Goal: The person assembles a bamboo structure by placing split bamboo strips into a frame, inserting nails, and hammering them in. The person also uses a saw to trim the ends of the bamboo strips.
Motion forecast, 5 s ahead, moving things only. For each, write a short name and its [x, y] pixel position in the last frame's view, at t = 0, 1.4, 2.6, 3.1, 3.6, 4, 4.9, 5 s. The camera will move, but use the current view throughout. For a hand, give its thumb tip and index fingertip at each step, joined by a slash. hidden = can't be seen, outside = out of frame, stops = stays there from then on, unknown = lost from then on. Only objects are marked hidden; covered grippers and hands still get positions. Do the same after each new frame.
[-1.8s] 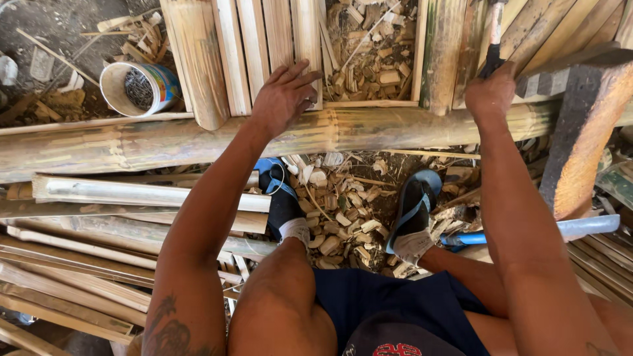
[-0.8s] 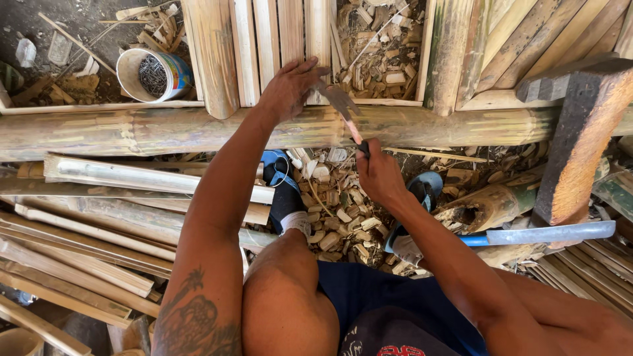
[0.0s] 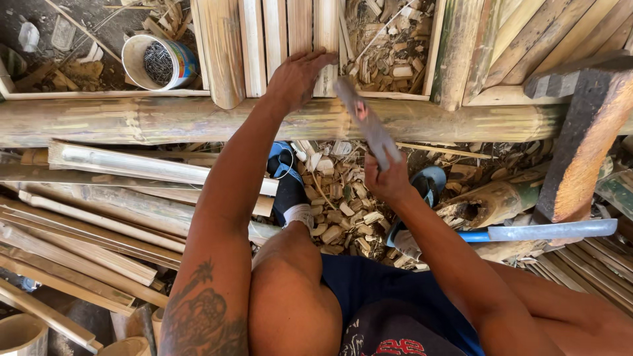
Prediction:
claw hammer: [371, 131] [268, 36] [318, 16] outside outside outside outside outside
left hand: [316, 74]/[336, 57] [157, 64]/[146, 56] outside unknown
right hand: [367, 149]/[370, 139] [285, 79]/[295, 86] [316, 60]/[316, 68] outside outside outside outside outside

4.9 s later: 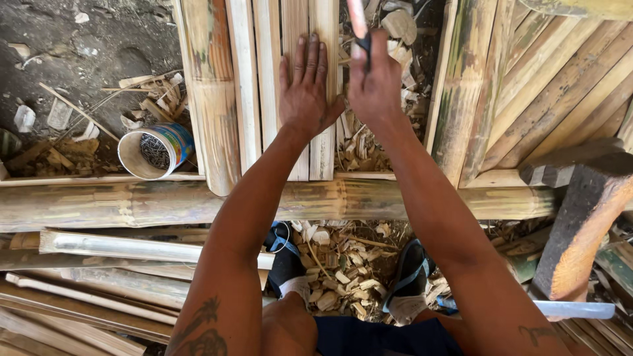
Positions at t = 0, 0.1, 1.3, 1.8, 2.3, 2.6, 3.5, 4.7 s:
claw hammer: [358, 22] [367, 41] [462, 114] stops
pale split bamboo strip: hidden hidden hidden hidden hidden hidden [63, 354] outside
wide split bamboo strip: hidden hidden hidden outside outside [69, 353] [111, 263] [111, 263]
left hand: [347, 95]/[320, 42] [345, 96]/[320, 42] [308, 123]/[279, 87] [146, 335]/[145, 324] outside outside [127, 349]/[111, 347] outside
right hand: [359, 49]/[362, 42] [360, 51]/[363, 33] [464, 134]/[490, 116] [244, 278]/[233, 272] [226, 309]/[220, 299] [218, 327]/[207, 320] [223, 324]/[215, 314] [214, 314]/[209, 298]

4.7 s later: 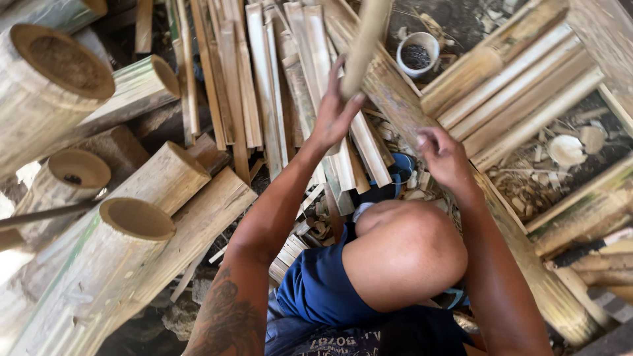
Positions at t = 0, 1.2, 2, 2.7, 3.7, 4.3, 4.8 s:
pale split bamboo strip: [364, 44] [596, 125] [588, 131] [582, 132] outside outside [590, 316]
left hand: [358, 99]/[341, 62] [554, 126]/[574, 162] [524, 152]/[560, 169] [524, 157]/[556, 167] [595, 210]/[630, 205] outside outside/[606, 355]
right hand: [420, 139]/[420, 132] [537, 167]/[541, 171] [534, 167]/[535, 173] [537, 170]/[529, 174] [616, 224]/[606, 222] outside outside

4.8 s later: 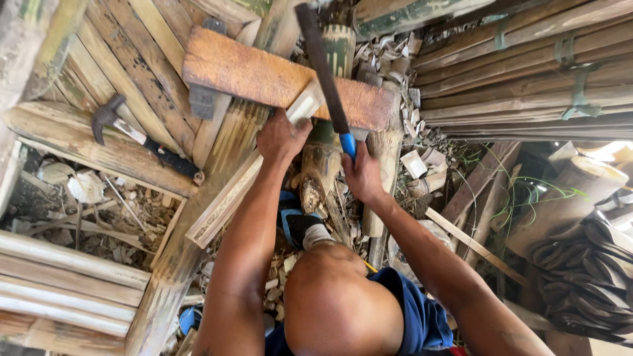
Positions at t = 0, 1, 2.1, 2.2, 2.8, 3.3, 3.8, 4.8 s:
blue-handled saw: [324, 79] [303, 81] [333, 59] [340, 103] [345, 151] stops
pale split bamboo strip: [253, 168] [292, 139] [319, 115] [309, 141] [117, 232] [54, 287] [59, 274] [62, 273]
left hand: [310, 122]/[285, 118] [275, 185]/[264, 166] [306, 169]/[304, 156] [312, 164]/[304, 150] [134, 254]/[105, 211] outside outside outside
right hand: [346, 152]/[352, 144] [333, 144]/[338, 135] [342, 119]/[355, 111] [341, 126]/[353, 116] [206, 192]/[189, 173] [106, 295]/[104, 284] [103, 286]/[111, 271] [95, 283]/[102, 270]

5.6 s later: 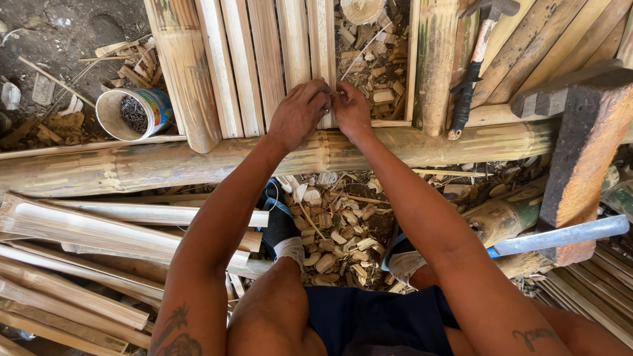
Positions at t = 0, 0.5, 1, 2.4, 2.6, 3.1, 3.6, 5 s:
claw hammer: [476, 64] [476, 64] [423, 113] [356, 156] [355, 163] [245, 118] [206, 113] outside
pale split bamboo strip: [322, 51] [321, 48] [325, 46] [324, 47] [325, 50] [323, 32] [323, 32] [317, 41]
left hand: [325, 111]/[324, 104] [327, 118]/[326, 115] [322, 127]/[322, 127] [317, 111]/[338, 101] [309, 115]/[337, 102] [139, 108]/[138, 99] [124, 120]/[119, 117] outside
right hand: [331, 92]/[330, 87] [375, 85]/[374, 64] [420, 145]/[422, 136] [366, 176]/[375, 172] [367, 181]/[378, 175] [272, 141]/[278, 139] [234, 136]/[247, 135] outside

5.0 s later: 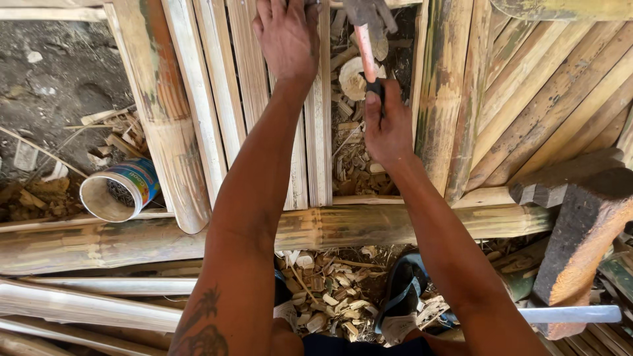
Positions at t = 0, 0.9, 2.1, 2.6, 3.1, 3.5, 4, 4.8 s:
claw hammer: [368, 61] [369, 56] [339, 52] [254, 159] [264, 193] stops
greenish split bamboo strip: hidden hidden hidden hidden outside outside [184, 310] [184, 310]
left hand: [310, 0]/outside [338, 111]/[303, 57] [309, 130]/[287, 89] outside/[145, 350] outside outside outside outside
right hand: [369, 92]/[373, 90] [368, 101]/[371, 99] [330, 123]/[337, 112] [238, 262]/[225, 253] outside outside outside outside/[231, 342]

